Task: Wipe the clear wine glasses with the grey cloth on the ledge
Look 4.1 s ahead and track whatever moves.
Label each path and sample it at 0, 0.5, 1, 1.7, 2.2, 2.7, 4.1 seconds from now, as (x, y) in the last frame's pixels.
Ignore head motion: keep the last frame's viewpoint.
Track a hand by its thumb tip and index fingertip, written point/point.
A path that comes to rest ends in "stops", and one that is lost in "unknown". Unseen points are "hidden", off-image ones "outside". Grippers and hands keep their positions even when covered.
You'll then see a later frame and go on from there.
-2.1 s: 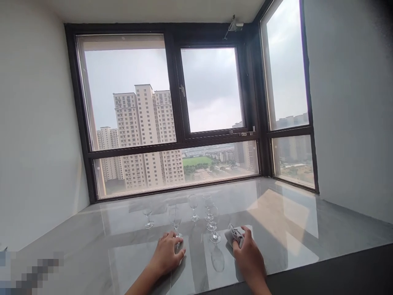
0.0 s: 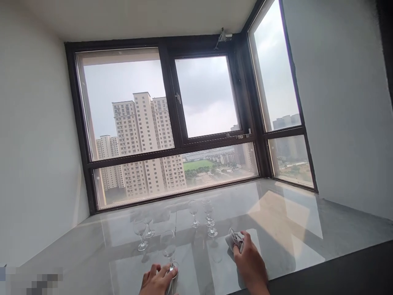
clear wine glass: (170, 250) (152, 251) (133, 251) stops
clear wine glass: (211, 221) (211, 221) (211, 221) (201, 231) (163, 225) stops
clear wine glass: (194, 214) (194, 214) (194, 214) (194, 214) (194, 214) (194, 214) (160, 236)

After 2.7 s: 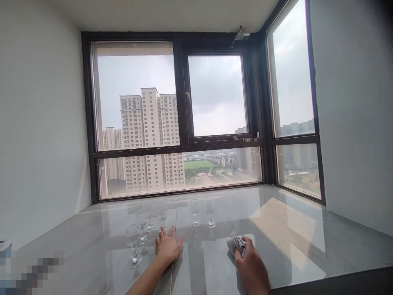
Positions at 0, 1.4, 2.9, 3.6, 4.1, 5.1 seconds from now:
grey cloth: (238, 244) (236, 246) (236, 246) (231, 243) (233, 244) (215, 237)
clear wine glass: (195, 213) (161, 231) stops
clear wine glass: (210, 214) (210, 214) (208, 217) (148, 252) (155, 243) (188, 230)
left hand: (180, 236)/(172, 227) (170, 251)/(165, 239) (214, 233)/(213, 227) (151, 274)/(150, 273) (164, 248)/(159, 242) (191, 234)/(192, 229)
right hand: (241, 247)/(240, 240) (240, 248)/(239, 242) (241, 250)/(240, 239) (240, 249)/(241, 226) (239, 249)/(242, 227) (221, 236)/(224, 227)

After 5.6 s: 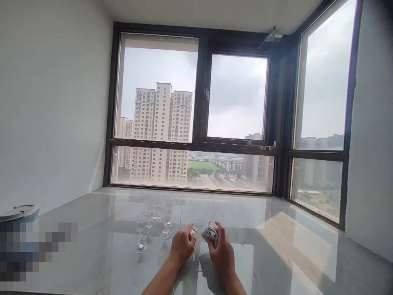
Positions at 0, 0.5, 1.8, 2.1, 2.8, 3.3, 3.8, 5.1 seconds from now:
grey cloth: (210, 234) (209, 231) (209, 234) (215, 233) (197, 244) (195, 244) (194, 244) (201, 237)
clear wine glass: (166, 223) (166, 223) (166, 223) (166, 223) (166, 223) (168, 220) (182, 218) (195, 230)
clear wine glass: (195, 229) (203, 235) (199, 230) (201, 221) (212, 215) stops
left hand: (192, 234)/(193, 224) (196, 244)/(204, 233) (196, 238)/(197, 240) (193, 240)/(201, 239) (169, 222)/(159, 216) (170, 225)/(165, 218) (182, 224)/(180, 215) (189, 235)/(191, 224)
right hand: (212, 238)/(214, 223) (213, 234)/(213, 223) (206, 238)/(213, 223) (213, 234)/(220, 223) (204, 255)/(199, 231) (202, 255)/(197, 232) (199, 254)/(196, 232) (205, 241)/(203, 226)

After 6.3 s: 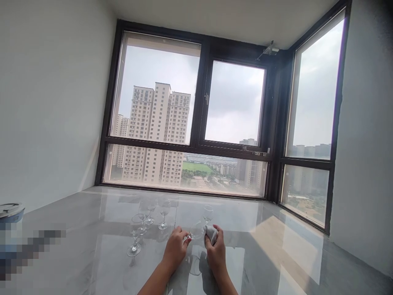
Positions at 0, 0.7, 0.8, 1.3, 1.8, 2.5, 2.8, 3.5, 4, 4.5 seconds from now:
grey cloth: (211, 235) (198, 241) (195, 243) (186, 249) (186, 246) (196, 242) (195, 246) (192, 241) (200, 237) (203, 236)
clear wine glass: (136, 234) (136, 234) (136, 234) (136, 234) (138, 228) (182, 228) (183, 230) (187, 240) (189, 244) (181, 234)
clear wine glass: (195, 235) (188, 234) (188, 232) (190, 230) (190, 230) (209, 227) stops
left hand: (188, 237)/(190, 240) (186, 234)/(187, 236) (184, 233)/(187, 233) (156, 233)/(146, 227) (144, 231)/(134, 227) (177, 234)/(180, 224) (175, 234)/(178, 226) (179, 243)/(185, 237) (181, 247)/(187, 243) (180, 235)/(179, 241)
right hand: (207, 234)/(213, 226) (198, 244)/(200, 228) (197, 248)/(198, 229) (193, 260)/(188, 232) (191, 259)/(188, 234) (200, 249)/(202, 234) (198, 254)/(197, 233) (200, 251)/(195, 229) (204, 240)/(206, 226) (205, 237)/(208, 226)

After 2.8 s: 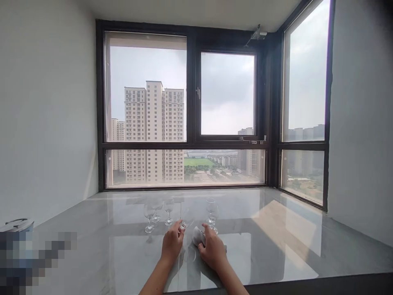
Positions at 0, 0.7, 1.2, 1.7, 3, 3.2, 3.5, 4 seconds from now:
grey cloth: (200, 237) (196, 233) (204, 228) (206, 227) (198, 238) (195, 242) (187, 245) (185, 250)
clear wine glass: (187, 224) (191, 233) (193, 236) (185, 228) (189, 230) (187, 225) stops
left hand: (180, 229)/(182, 221) (185, 236)/(190, 230) (187, 240)/(192, 235) (185, 228)/(184, 235) (183, 230)/(186, 235) (163, 224)/(167, 222) (155, 226)/(157, 222) (159, 225)/(159, 221)
right hand: (203, 244)/(201, 225) (204, 241)/(198, 222) (208, 230)/(208, 218) (208, 228)/(210, 217) (203, 242)/(199, 228) (200, 247)/(194, 230) (194, 255)/(186, 233) (187, 260)/(182, 235)

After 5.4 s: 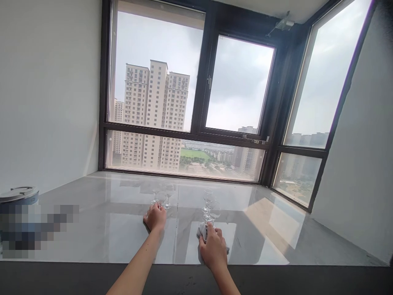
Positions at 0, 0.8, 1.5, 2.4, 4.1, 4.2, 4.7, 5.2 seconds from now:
grey cloth: (203, 234) (201, 235) (191, 233) (195, 228) hidden (192, 232) stops
clear wine glass: (161, 201) (162, 199) (174, 200) (180, 201) (176, 203) (177, 203) (185, 207) (194, 201)
left hand: (160, 207)/(161, 208) (162, 208)/(164, 210) (173, 208)/(177, 204) (180, 210)/(180, 214) (177, 212)/(174, 220) (177, 212)/(174, 219) (185, 212)/(184, 216) (184, 204)/(186, 202)
right hand: (205, 236)/(207, 223) (207, 240)/(206, 223) (197, 237)/(199, 221) (201, 234)/(201, 221) unknown

